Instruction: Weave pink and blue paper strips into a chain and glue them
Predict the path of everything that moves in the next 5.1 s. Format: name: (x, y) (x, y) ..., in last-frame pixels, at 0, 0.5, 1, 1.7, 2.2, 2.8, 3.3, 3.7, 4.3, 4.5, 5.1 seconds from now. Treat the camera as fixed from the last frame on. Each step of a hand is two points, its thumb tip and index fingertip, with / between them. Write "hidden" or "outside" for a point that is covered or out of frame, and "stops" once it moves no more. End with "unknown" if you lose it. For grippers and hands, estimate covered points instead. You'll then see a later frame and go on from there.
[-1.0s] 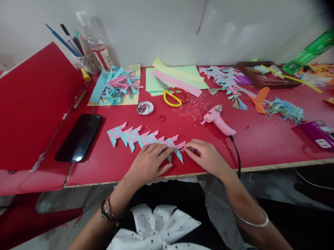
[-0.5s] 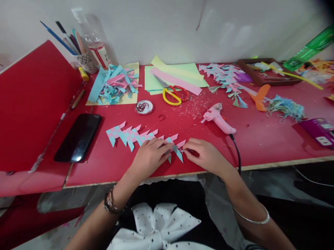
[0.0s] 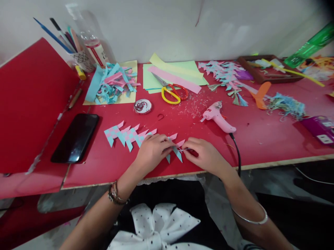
right hand: (185, 151)/(183, 153) (186, 150)/(185, 142) (179, 148)/(176, 146) (180, 149)/(176, 149) (179, 149)/(177, 148) (177, 149)/(176, 148) (179, 150)/(176, 146) (178, 148)/(176, 148) (181, 148)/(175, 149) (184, 147)/(176, 145) (184, 155)/(173, 151)

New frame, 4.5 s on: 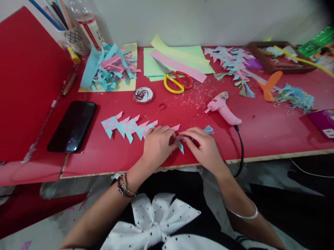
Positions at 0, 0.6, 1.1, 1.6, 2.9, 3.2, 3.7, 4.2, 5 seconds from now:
left hand: (174, 141)/(174, 141) (174, 140)/(174, 139) (174, 140)/(174, 140) (172, 142)/(175, 136) (173, 141)/(177, 139) (172, 143)/(175, 139) (171, 144)/(172, 140) (171, 144)/(171, 141) (168, 144)/(172, 141)
right hand: (187, 138)/(178, 135) (186, 146)/(175, 142) (187, 146)/(177, 140) (186, 146)/(178, 139) (186, 146)/(176, 142) (180, 142)/(176, 140) (176, 139)/(173, 139) (183, 141)/(178, 140) (192, 135)/(192, 138)

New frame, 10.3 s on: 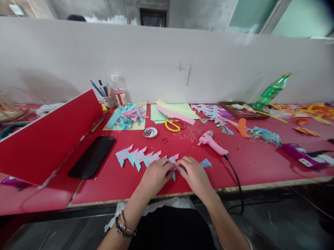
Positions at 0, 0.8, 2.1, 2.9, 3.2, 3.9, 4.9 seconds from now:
pink and blue woven paper chain with tassel: (148, 158) (149, 158) (154, 161) (150, 165) (150, 161) (148, 154) (146, 152)
left hand: (170, 171)/(174, 168) (170, 172)/(175, 168) (146, 168)/(151, 154) (131, 167)/(130, 148) (127, 155)/(128, 145) (126, 149)/(129, 141) (116, 147)/(128, 147)
right hand: (179, 166)/(178, 168) (179, 166)/(177, 168) (172, 167)/(169, 156) (172, 164)/(161, 157) (173, 164)/(163, 157) (157, 172)/(155, 152) (165, 152)/(163, 152)

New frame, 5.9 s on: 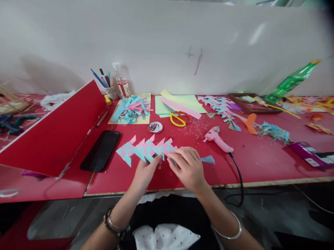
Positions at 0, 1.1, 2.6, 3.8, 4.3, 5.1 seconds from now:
pink and blue woven paper chain with tassel: (153, 149) (152, 139) (151, 120) (149, 117) stops
pink hot glue gun: (216, 138) (221, 131) (212, 118) (191, 129) (190, 131) (186, 137)
left hand: (161, 155)/(159, 162) (156, 145)/(154, 149) (157, 127)/(155, 132) (157, 125)/(157, 128) stops
right hand: (171, 160)/(167, 156) (224, 141)/(225, 134) (193, 125)/(198, 131) (182, 134)/(184, 135) (184, 133)/(188, 135) (188, 136)/(190, 138)

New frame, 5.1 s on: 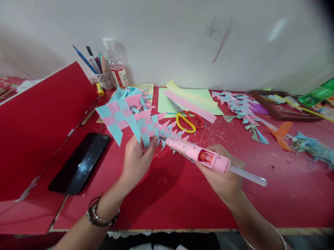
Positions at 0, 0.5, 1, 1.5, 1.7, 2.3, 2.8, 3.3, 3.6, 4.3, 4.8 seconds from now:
pink and blue woven paper chain with tassel: (146, 124) (146, 125) (145, 124) (145, 124) (146, 124) (146, 125) (146, 125) (146, 124) (145, 124) (152, 128) (164, 135)
pink hot glue gun: (197, 154) (198, 153) (200, 151) (208, 147) (209, 146) (211, 145) (211, 145) (211, 145) (208, 145) (248, 140) (257, 146)
left hand: (156, 139)/(157, 141) (155, 139)/(157, 140) (157, 138)/(158, 142) (157, 137)/(158, 138) (157, 138)/(158, 138) (157, 138)/(159, 139) (157, 138)/(158, 138) (157, 138)/(158, 138) (155, 137)/(157, 137) (156, 136)/(155, 138) (167, 144)/(166, 145)
right hand: (202, 155)/(205, 159) (200, 155)/(205, 160) (199, 154)/(206, 159) (200, 154)/(208, 162) (200, 154)/(206, 161) (199, 154)/(203, 159) (201, 155)/(207, 163) (201, 155)/(207, 163) (200, 154)/(207, 163) (242, 147)/(257, 154) (183, 149)/(179, 145)

